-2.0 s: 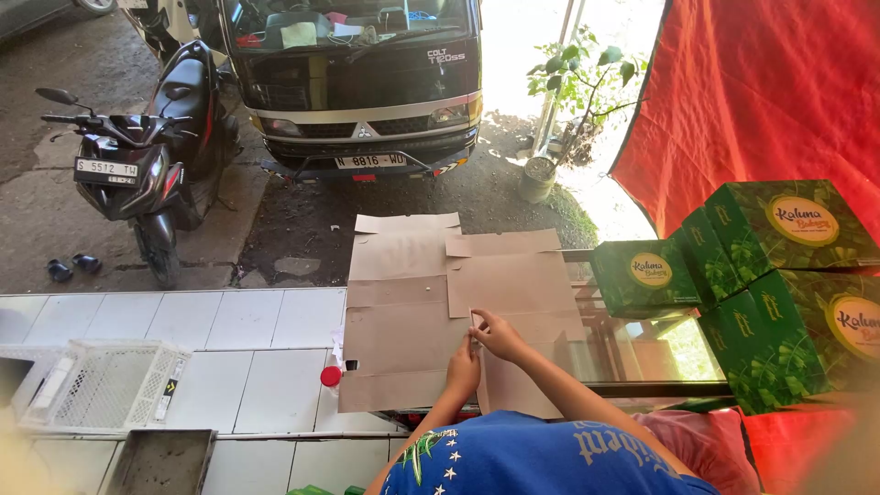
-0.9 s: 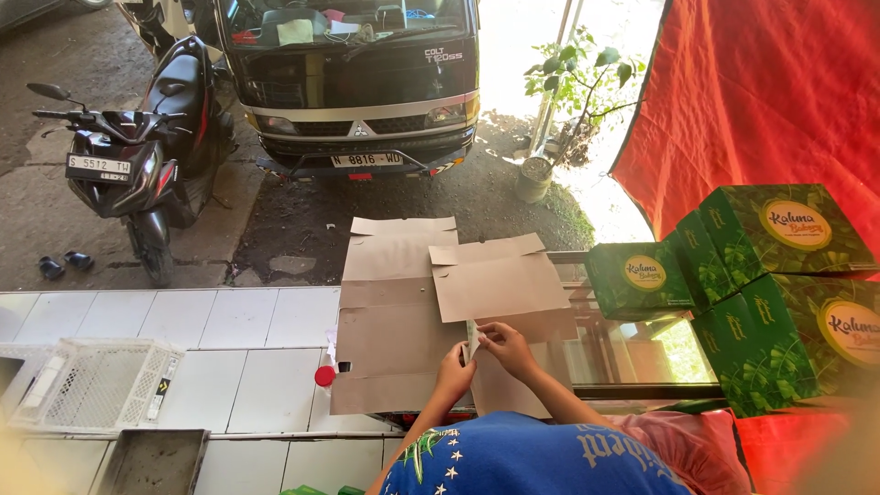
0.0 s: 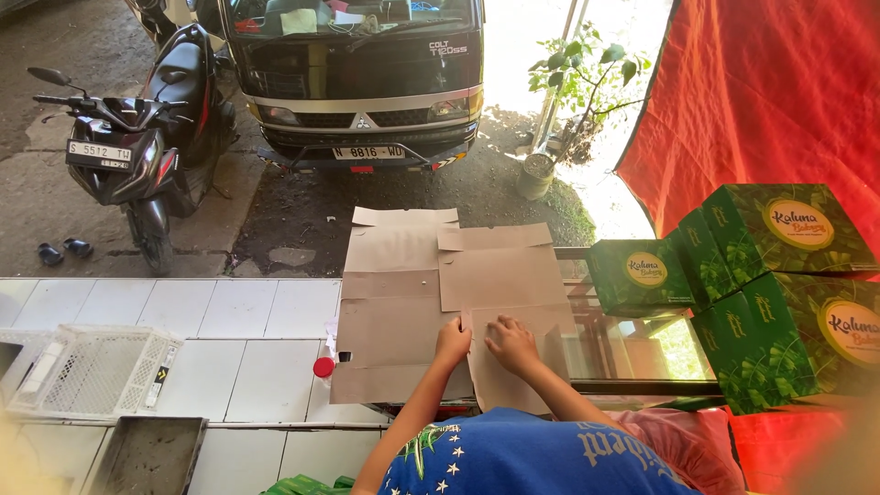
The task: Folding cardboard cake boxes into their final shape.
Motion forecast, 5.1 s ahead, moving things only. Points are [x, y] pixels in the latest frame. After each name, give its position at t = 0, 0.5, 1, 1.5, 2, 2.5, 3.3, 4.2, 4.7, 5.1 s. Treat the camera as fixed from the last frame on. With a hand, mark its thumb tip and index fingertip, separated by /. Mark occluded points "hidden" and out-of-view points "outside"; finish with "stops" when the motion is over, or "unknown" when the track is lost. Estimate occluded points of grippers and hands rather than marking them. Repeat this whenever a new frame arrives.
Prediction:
cardboard cake box, brown inside and green outside: [506, 307] [510, 307] [517, 306] [520, 311] [512, 308] [530, 302] [535, 300] [532, 305] [524, 306] [532, 308]
stack of flat brown cardboard box blanks: [393, 305] [393, 305] [393, 305] [402, 281] [387, 293] [361, 297] [396, 324] [380, 327] [378, 335] [378, 335]
left hand: [468, 327]/[467, 327] [470, 307]/[472, 310] [475, 314]/[482, 309] [465, 317]/[450, 298] [450, 349]/[433, 320] [419, 364]/[399, 338] [437, 412]/[425, 400] [439, 325]/[417, 311] [489, 332]/[486, 313] [487, 339]/[490, 329]
right hand: [487, 337]/[493, 317] [494, 354]/[490, 329] [504, 352]/[498, 343] [501, 347]/[499, 336] [503, 344]/[504, 337] [516, 331]/[518, 326] [520, 329]/[521, 323] [517, 333]/[519, 327] [503, 329]/[509, 329] [482, 307]/[487, 303]

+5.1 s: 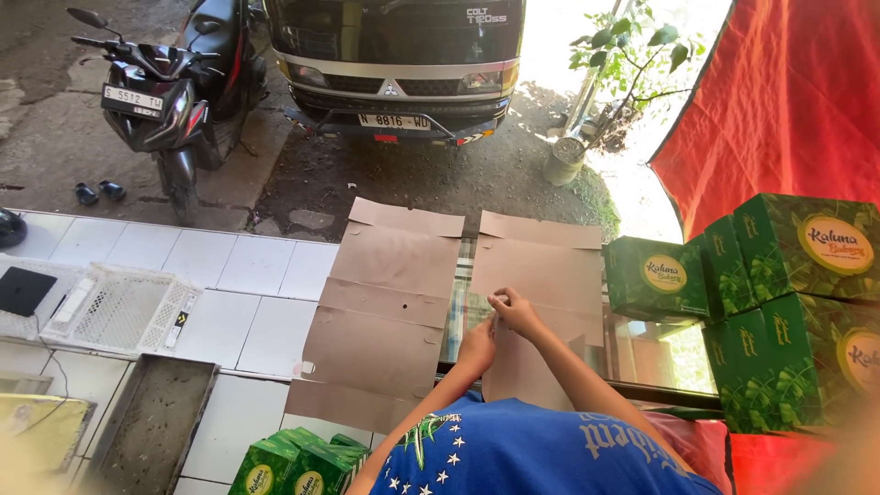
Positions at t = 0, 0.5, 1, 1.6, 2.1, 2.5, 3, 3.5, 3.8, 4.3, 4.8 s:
left hand: [492, 330]/[496, 320] [486, 332]/[476, 332] [491, 334]/[492, 337] [491, 337]/[493, 339] [492, 334]/[494, 335] [490, 334]/[492, 333] [491, 333]/[495, 332] [492, 332]/[496, 333] [494, 331]/[496, 332] [493, 330]/[495, 331] [489, 329]/[489, 336]
right hand: [490, 297]/[496, 292] [512, 311]/[511, 303] [501, 338]/[500, 337] stops

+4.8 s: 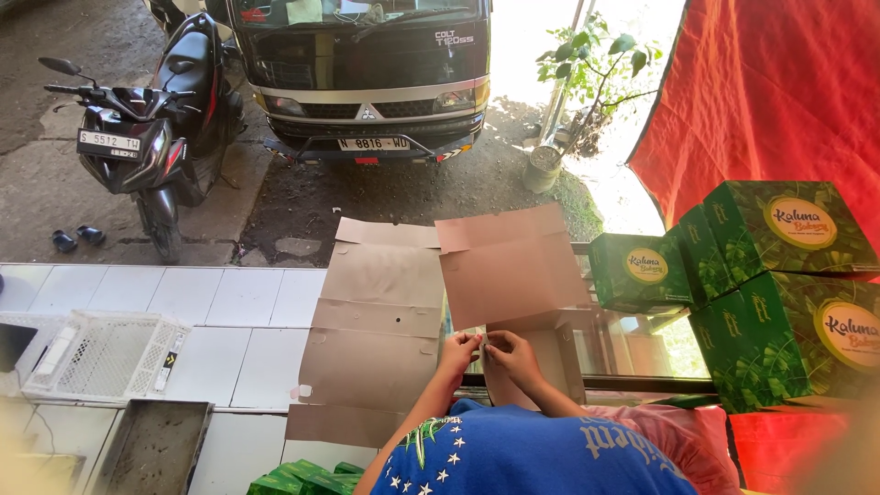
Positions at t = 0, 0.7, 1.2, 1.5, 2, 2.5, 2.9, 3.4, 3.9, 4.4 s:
cardboard cake box, brown inside and green outside: [518, 304] [516, 309] [515, 307] [512, 308] [514, 305] [516, 307] [518, 309] [511, 302] [502, 294] [483, 292]
left hand: [479, 334]/[479, 341] [482, 338]/[482, 340] [484, 339]/[483, 341] [483, 339]/[479, 343] [488, 342]/[478, 341] [491, 344]/[479, 334] [485, 346]/[479, 338] [482, 342]/[474, 338] [507, 325]/[504, 298] [544, 313]/[535, 281]
right hand: [487, 346]/[487, 336] [490, 336]/[485, 334] [489, 336]/[482, 334] [487, 338]/[481, 337] [486, 339]/[481, 339] [494, 338]/[489, 337] [560, 335]/[573, 326] [567, 341]/[575, 337] [554, 334]/[558, 332] [543, 342]/[544, 339]

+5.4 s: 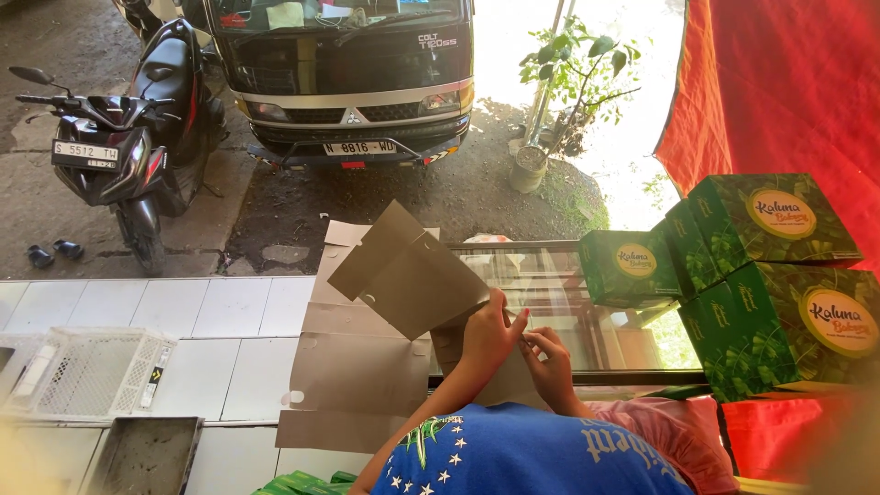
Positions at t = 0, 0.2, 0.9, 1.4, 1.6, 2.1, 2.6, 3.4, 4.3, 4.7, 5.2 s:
cardboard cake box, brown inside and green outside: [454, 305] [453, 303] [471, 297] [477, 296] [475, 296] [471, 298] stops
left hand: [525, 313]/[505, 309] [510, 308]/[497, 305] [489, 313]/[476, 287] [504, 322]/[502, 316] [508, 324]/[503, 322] [512, 328]/[506, 318] [509, 327]/[505, 315] [507, 322]/[509, 316] [507, 322]/[512, 319] [508, 324]/[510, 319] [501, 320]/[511, 320]
right hand: [518, 341]/[518, 336] [519, 340]/[517, 334] [530, 334]/[527, 333] [524, 334]/[526, 339] [519, 334]/[524, 340] [517, 320]/[525, 333] [514, 322]/[522, 333] [519, 323]/[517, 330] [518, 322]/[519, 329] [514, 325]/[515, 331] [513, 327]/[512, 326]

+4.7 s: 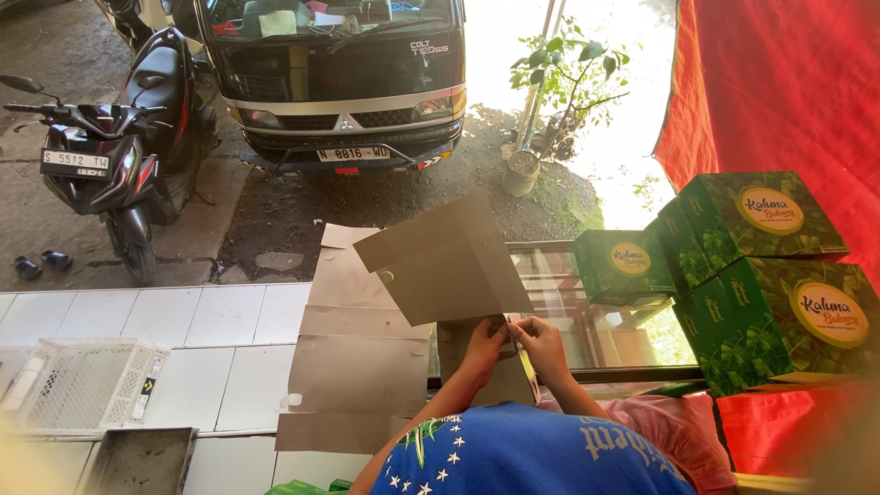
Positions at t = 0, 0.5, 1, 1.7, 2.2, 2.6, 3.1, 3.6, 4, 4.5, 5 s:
cardboard cake box, brown inside and green outside: [462, 301] [461, 300] [470, 298] [475, 303] [476, 304] [475, 306] [472, 308] [476, 304] [481, 305] [469, 314] [470, 319]
left hand: [505, 324]/[508, 320] [499, 320]/[508, 321] [511, 329]/[510, 328] [515, 338]/[510, 340] [467, 318]/[463, 320] [406, 351]/[392, 334] [407, 349]/[394, 332] [429, 299]/[402, 274] [459, 273]/[435, 239] [492, 262]/[468, 257] [479, 283]/[469, 285]
right hand: [512, 325]/[512, 331] [510, 328]/[509, 326] [522, 316]/[530, 302] [522, 293]/[518, 288] [525, 296]/[519, 286] [534, 308]/[523, 290] [526, 309]/[533, 311] [528, 317]/[537, 318] [528, 317]/[539, 320] [521, 334]/[529, 333] [511, 313]/[510, 305]

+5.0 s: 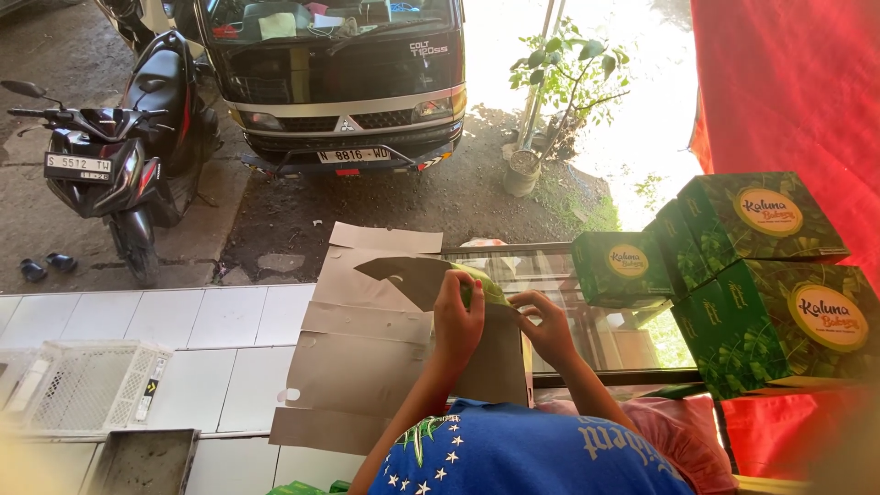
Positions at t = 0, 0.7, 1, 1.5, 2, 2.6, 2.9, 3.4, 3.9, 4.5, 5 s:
cardboard cake box, brown inside and green outside: [470, 319] [481, 314] [482, 315] [487, 303] [481, 284] [482, 299] [475, 301] [473, 300] [471, 299] [476, 301] [478, 303]
left hand: [479, 283]/[470, 285] [458, 281]/[458, 264] [473, 287]/[470, 281] [473, 290]/[469, 277] [469, 292]/[463, 282] [502, 306]/[497, 294] [503, 308]/[500, 294] [509, 311]/[506, 300] [499, 308]/[499, 297] [506, 314]/[507, 302] [507, 314]/[510, 301]
right hand: [512, 312]/[511, 304] [534, 293]/[526, 281] [537, 290]/[531, 284] [533, 289]/[528, 284] [527, 296]/[529, 290] [515, 303]/[519, 302] [516, 302]/[519, 303] [516, 303]/[520, 305] [505, 307]/[510, 308] [514, 308]/[522, 312] [512, 311]/[520, 314]

